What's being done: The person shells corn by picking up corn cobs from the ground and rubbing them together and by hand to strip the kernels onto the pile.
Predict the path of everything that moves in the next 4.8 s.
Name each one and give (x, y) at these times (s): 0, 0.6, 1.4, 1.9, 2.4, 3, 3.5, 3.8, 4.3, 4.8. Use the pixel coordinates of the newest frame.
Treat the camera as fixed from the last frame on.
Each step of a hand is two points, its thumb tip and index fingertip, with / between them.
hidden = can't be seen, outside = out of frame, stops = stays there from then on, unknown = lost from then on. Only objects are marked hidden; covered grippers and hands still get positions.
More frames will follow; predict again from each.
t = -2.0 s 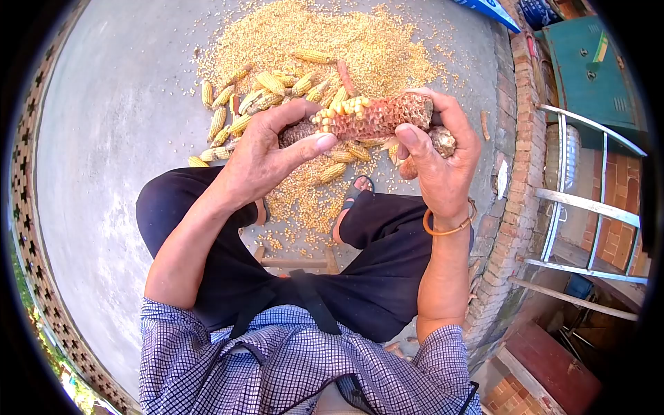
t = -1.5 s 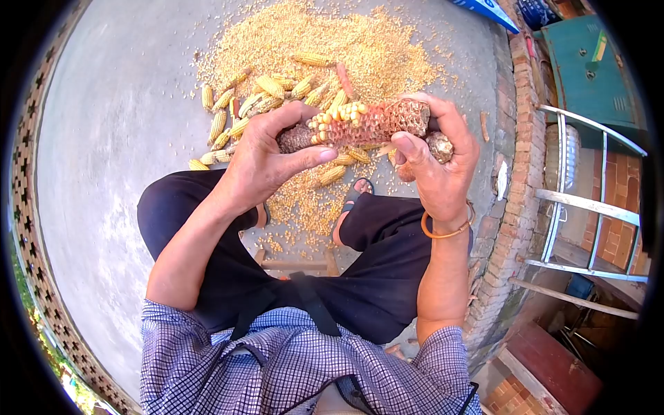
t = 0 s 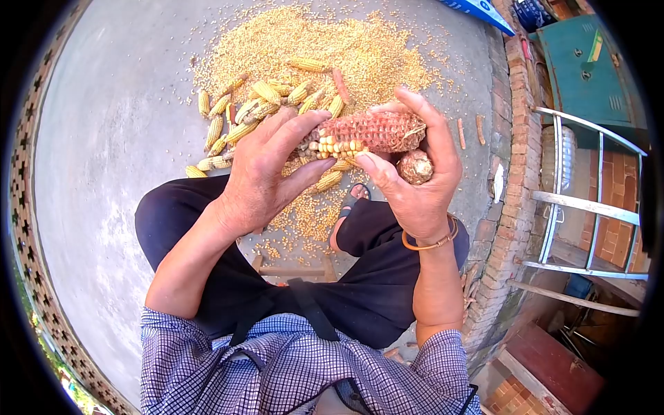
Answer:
mostly shelled red corn cob: (359, 135) (356, 133) (475, 148) hidden hidden hidden hidden hidden hidden hidden
bare reddish corn cob: (414, 167) (412, 167) (505, 160) hidden hidden hidden (396, 203) (387, 198) (431, 131) (375, 151)
yellow ear of corn: (403, 159) (403, 159) (403, 159) (403, 159) (403, 159) (406, 152) (401, 158) (396, 157) (421, 103) (185, 128)
left hand: (315, 163)/(322, 117) (314, 164)/(318, 117) (303, 129)/(289, 80) (314, 131)/(311, 89) (309, 127)/(307, 90) (325, 140)/(325, 101) (324, 141)/(324, 105) (324, 142)/(328, 109) (358, 136)/(350, 101) (261, 127)/(327, 74)
right hand: (355, 160)/(399, 88) (379, 153)/(393, 93) (489, 150)/(497, 144) (438, 318)/(445, 315) (400, 182)/(407, 175) (387, 171)/(395, 156) (392, 163)/(404, 167) (384, 163)/(387, 164) (403, 148)/(391, 105) (384, 101)/(390, 81)

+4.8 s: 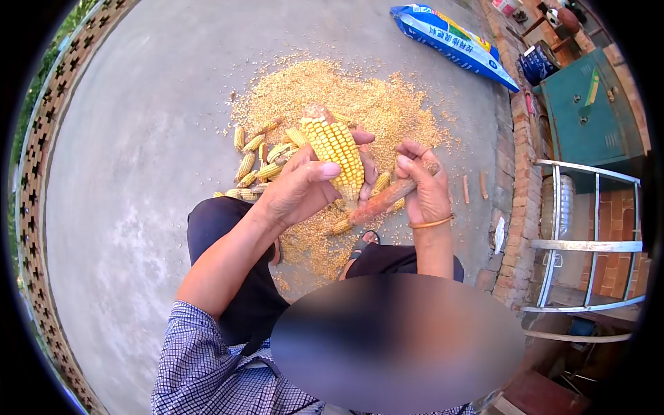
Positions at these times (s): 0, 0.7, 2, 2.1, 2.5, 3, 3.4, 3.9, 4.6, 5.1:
bare reddish corn cob: (392, 194) (392, 199) (384, 183) (378, 180) (386, 161) (385, 155) (371, 176) (372, 169) (376, 173) (396, 146)
yellow ear of corn: (335, 154) (383, 190) (368, 182) (368, 189) (366, 178) (364, 185) (358, 165) (360, 164) (357, 164) (371, 167)
left hand: (338, 164)/(370, 137) (380, 202)/(382, 182) (349, 151)/(364, 171) (356, 156)/(367, 168) (357, 149)/(369, 163) (357, 159)/(366, 172) (347, 138)/(359, 150) (352, 142)/(353, 144) (349, 139)/(361, 149) (367, 155)/(366, 145)
right hand: (402, 157)/(407, 143) (397, 162)/(400, 150) (367, 165)/(385, 137) (362, 163)/(378, 140) (375, 136)/(367, 137) (371, 141)/(369, 147) (367, 136)/(366, 125) (370, 129)/(363, 128) (377, 132)/(367, 132) (384, 126)/(374, 137)

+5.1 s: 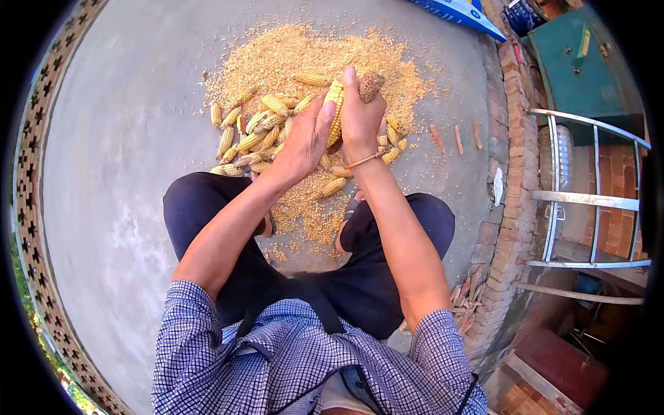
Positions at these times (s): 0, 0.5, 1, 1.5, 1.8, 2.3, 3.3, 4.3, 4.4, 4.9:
bare reddish corn cob: (366, 90) (355, 102) (346, 124) (355, 93) (343, 123) (360, 93) (353, 117) (373, 101) (381, 96) (348, 121)
yellow ear of corn: (333, 111) (329, 116) (321, 101) (326, 117) (325, 106) (329, 115) (335, 114) (342, 119) (343, 121) (323, 108)
left hand: (333, 102)/(334, 94) (323, 99)/(331, 103) (306, 85)/(324, 87) (316, 98)/(335, 113) (313, 92)/(318, 97) (321, 98)/(335, 113) (335, 103)/(339, 94) (338, 112)/(337, 101) (338, 106)/(346, 108) (301, 87)/(323, 113)
right hand: (349, 71)/(341, 84) (335, 80)/(333, 89) (341, 74)/(330, 77) (330, 83)/(336, 91) (333, 76)/(328, 80) (335, 79)/(336, 91) (339, 79)/(336, 89) (356, 79)/(346, 92) (355, 76)/(346, 90) (346, 71)/(329, 79)

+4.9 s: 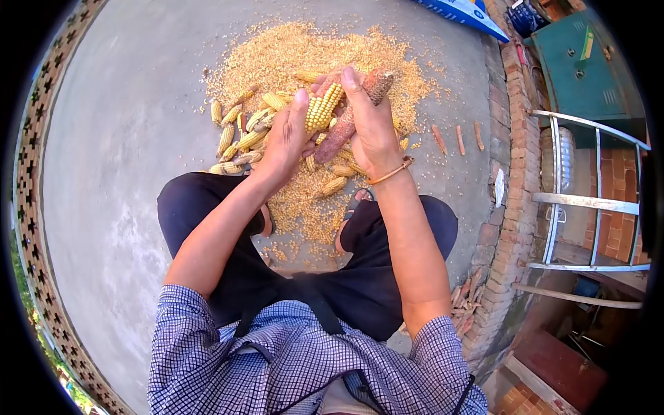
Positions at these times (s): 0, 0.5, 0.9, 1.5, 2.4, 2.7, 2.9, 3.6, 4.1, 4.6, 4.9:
bare reddish corn cob: (350, 120) (376, 93) (344, 124) (349, 123) (366, 97) (370, 96) (352, 125) (357, 111) (339, 127) (351, 93) (345, 127)
yellow ear of corn: (325, 107) (335, 122) (328, 108) (327, 107) (338, 112) (339, 113) (330, 109) (333, 118) (322, 107) (322, 129) (322, 112)
left hand: (302, 85)/(324, 111) (327, 107)/(342, 124) (319, 91)/(326, 92) (314, 90)/(328, 92) (340, 106)/(343, 102) (336, 102)/(339, 94) (326, 92)/(344, 103) (329, 103)/(336, 96) (315, 91)/(334, 89) (320, 107)/(341, 107) (312, 93)/(333, 93)
right hand: (349, 68)/(331, 77) (350, 77)/(345, 90) (342, 73)/(335, 75) (347, 72)/(337, 80) (344, 77)/(345, 85) (351, 70)/(346, 83) (348, 74)/(338, 77) (337, 77)/(337, 90) (325, 78)/(325, 80) (327, 78)/(335, 90) (324, 78)/(323, 84)

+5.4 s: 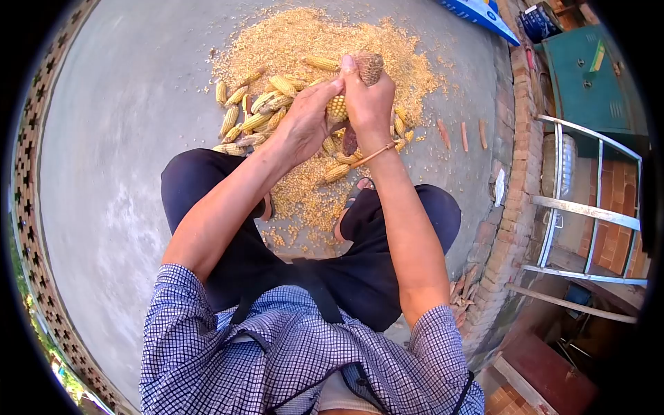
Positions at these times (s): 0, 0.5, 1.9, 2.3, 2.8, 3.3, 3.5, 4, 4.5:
bare reddish corn cob: (366, 81) (355, 83) (366, 113) (358, 88) (364, 114) (370, 97) (374, 106) (392, 110) (388, 110)
yellow ear of corn: (338, 101) (344, 66) (341, 90) (344, 69) (339, 92) (345, 105) (344, 98) (364, 90) (356, 82)
left hand: (337, 78)/(352, 83) (334, 78)/(354, 87) (340, 77)/(353, 79) (341, 83)/(357, 86) (336, 74)/(348, 77) (344, 81)/(363, 86) (341, 78)/(360, 88) (334, 76)/(359, 94) (344, 91)/(349, 84)
right hand: (346, 59)/(348, 70) (331, 67)/(342, 77) (358, 56)/(349, 69) (335, 67)/(344, 72) (355, 60)/(344, 65) (350, 56)/(351, 66) (356, 58)/(350, 62) (384, 57)/(383, 67) (379, 56)/(380, 68)

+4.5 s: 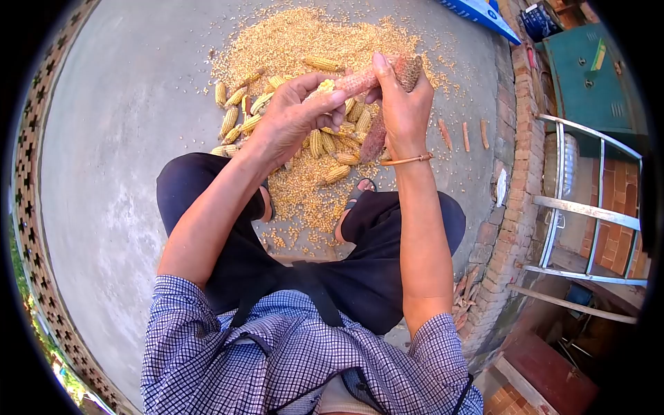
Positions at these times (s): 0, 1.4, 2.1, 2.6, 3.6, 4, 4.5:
bare reddish corn cob: (388, 112) (407, 91) (389, 103) (384, 119) (399, 117) (391, 119) (389, 122)
yellow ear of corn: (355, 83) (369, 96) (343, 112) (342, 96) (341, 115) (326, 112) (329, 118)
left hand: (342, 93)/(348, 86) (364, 111)/(361, 100) (330, 78)/(362, 112) (341, 103)/(354, 100) (330, 78)/(360, 120) (309, 77)/(347, 106) (319, 89)/(354, 129)
right hand: (378, 56)/(380, 68) (375, 65)/(374, 72) (382, 66)/(364, 71) (360, 91)/(356, 81) (367, 94)/(363, 92) (349, 101)/(353, 90) (347, 109)/(354, 93)

